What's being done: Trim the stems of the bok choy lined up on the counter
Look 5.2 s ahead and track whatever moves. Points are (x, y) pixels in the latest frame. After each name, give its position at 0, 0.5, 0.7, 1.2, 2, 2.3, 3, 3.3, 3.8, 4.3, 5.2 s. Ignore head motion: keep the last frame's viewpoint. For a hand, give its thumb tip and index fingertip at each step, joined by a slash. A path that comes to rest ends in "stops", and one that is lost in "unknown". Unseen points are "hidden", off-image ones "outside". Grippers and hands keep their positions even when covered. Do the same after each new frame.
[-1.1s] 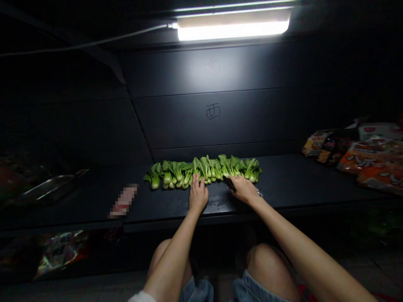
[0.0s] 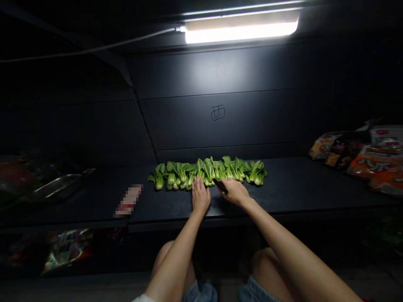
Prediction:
black-tipped handheld tool: (221, 186) (215, 187) (211, 185) (209, 188) (197, 188) (195, 186) (187, 191) (189, 189) (190, 191) (190, 189) (187, 192)
left hand: (206, 189)/(202, 177) (189, 189)/(186, 177) (189, 190)/(187, 178) (191, 191)/(190, 179) (175, 189)/(172, 178) (176, 190)/(172, 178) (171, 189)/(164, 180) (173, 187)/(167, 179) (166, 180)/(164, 179) stops
right hand: (220, 188)/(220, 185) (214, 188)/(215, 186) (211, 187)/(212, 185) (208, 189)/(209, 187) (195, 189)/(198, 187) (194, 188)/(195, 187) (184, 192)/(188, 190) (186, 191)/(190, 189) (191, 194)/(191, 190) (188, 190)/(191, 188) (184, 193)/(188, 191)

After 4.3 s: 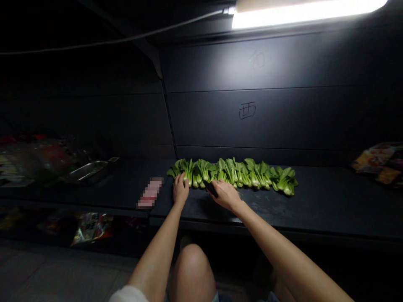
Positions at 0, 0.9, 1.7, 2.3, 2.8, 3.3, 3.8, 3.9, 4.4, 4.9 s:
black-tipped handheld tool: (212, 190) (209, 192) (228, 191) (240, 190) (250, 191) (255, 188) (254, 190) (254, 190) (250, 192) (249, 192)
bok choy with pale stalks: hidden hidden hidden hidden (211, 170) (222, 169) (217, 163) (216, 165) (212, 170) (220, 170)
left hand: (186, 179)/(185, 173) (185, 180)/(184, 172) (202, 182)/(200, 174) (204, 183)/(202, 174) (215, 184)/(215, 174) (232, 179)/(226, 173) (215, 170)/(214, 165) (214, 171)/(213, 166) (218, 177)/(216, 176) (221, 177)/(217, 168)
right hand: (210, 191)/(212, 189) (207, 193)/(209, 191) (227, 192)/(228, 191) (241, 192)/(240, 189) (252, 193)/(249, 188) (254, 190)/(253, 187) (253, 192)/(252, 188) (253, 192)/(252, 188) (249, 194)/(249, 190) (250, 196)/(248, 190)

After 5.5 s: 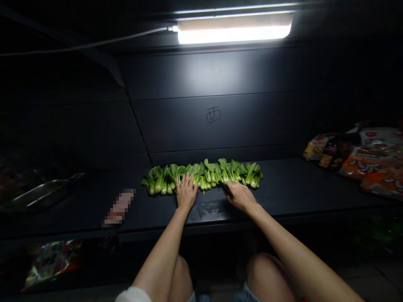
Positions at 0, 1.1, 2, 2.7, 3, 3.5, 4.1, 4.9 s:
black-tipped handheld tool: (227, 190) (243, 187) (253, 186) (259, 188) (260, 189) (266, 188) (274, 187) (278, 186)
left hand: (197, 185)/(194, 175) (207, 188)/(205, 178) (207, 188)/(205, 179) (207, 188)/(205, 179) (207, 188)/(205, 180) (210, 189)/(211, 181) (229, 192)/(227, 182) (229, 192)/(227, 181)
right hand: (227, 193)/(226, 189) (240, 188)/(239, 184) (250, 187)/(248, 184) (255, 188)/(254, 185) (257, 189)/(255, 185) (260, 187)/(259, 185) (265, 184)/(265, 186) (272, 185)/(273, 188)

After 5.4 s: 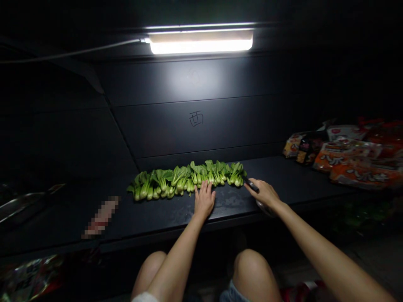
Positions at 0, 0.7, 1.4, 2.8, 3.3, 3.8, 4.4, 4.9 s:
black-tipped handheld tool: (253, 185) (232, 187) (215, 187) (208, 187) (210, 187) (205, 192) (193, 197) (183, 197)
left hand: (214, 192)/(212, 182) (195, 192)/(194, 182) (186, 190)/(179, 180) (189, 191)/(191, 184) (188, 187)/(189, 180) (164, 195)/(161, 186) (164, 194)/(162, 186) (151, 196)/(146, 188)
right hand: (245, 184)/(246, 185) (226, 187)/(227, 186) (210, 188)/(210, 185) (202, 189)/(203, 187) (203, 187)/(204, 185) (200, 193)/(200, 190) (188, 199)/(189, 195) (178, 200)/(180, 195)

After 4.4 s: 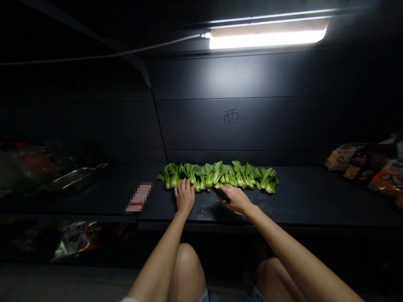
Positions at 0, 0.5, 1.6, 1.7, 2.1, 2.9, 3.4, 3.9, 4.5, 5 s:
black-tipped handheld tool: (222, 195) (213, 193) (195, 194) (194, 194) (192, 194) (214, 194) (225, 192) (239, 192) (249, 191) (255, 191)
left hand: (192, 187)/(190, 179) (179, 187)/(175, 178) (173, 187)/(168, 179) (172, 187)/(168, 179) (170, 187)/(168, 180) (173, 186)/(170, 179) (174, 186)/(171, 179) (175, 185)/(172, 179) (199, 183)/(196, 173) (220, 194)/(223, 184)
right hand: (218, 196)/(218, 192) (208, 195)/(209, 191) (191, 195)/(194, 193) (191, 195)/(194, 193) (188, 196)/(191, 194) (211, 194)/(211, 191) (221, 193)/(220, 190) (234, 192)/(233, 189) (245, 191)/(243, 185) (250, 191)/(247, 185)

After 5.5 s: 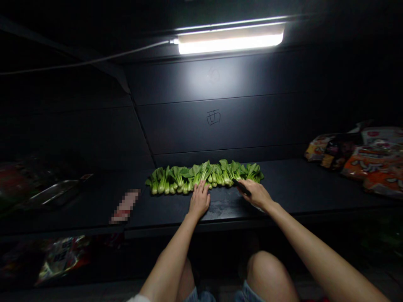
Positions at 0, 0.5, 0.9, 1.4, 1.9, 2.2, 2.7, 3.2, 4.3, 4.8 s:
black-tipped handheld tool: (244, 188) (250, 188) (253, 186) (261, 187) (268, 187) (268, 187) (269, 187) (274, 188) (249, 187) (239, 187)
right hand: (241, 190)/(237, 184) (247, 189)/(244, 185) (248, 186)/(248, 183) (253, 184)/(253, 182) (261, 185)/(259, 182) (263, 187)/(263, 185) (263, 187)/(264, 186) (270, 188)/(271, 189) (246, 188)/(246, 187) (237, 189)/(239, 187)

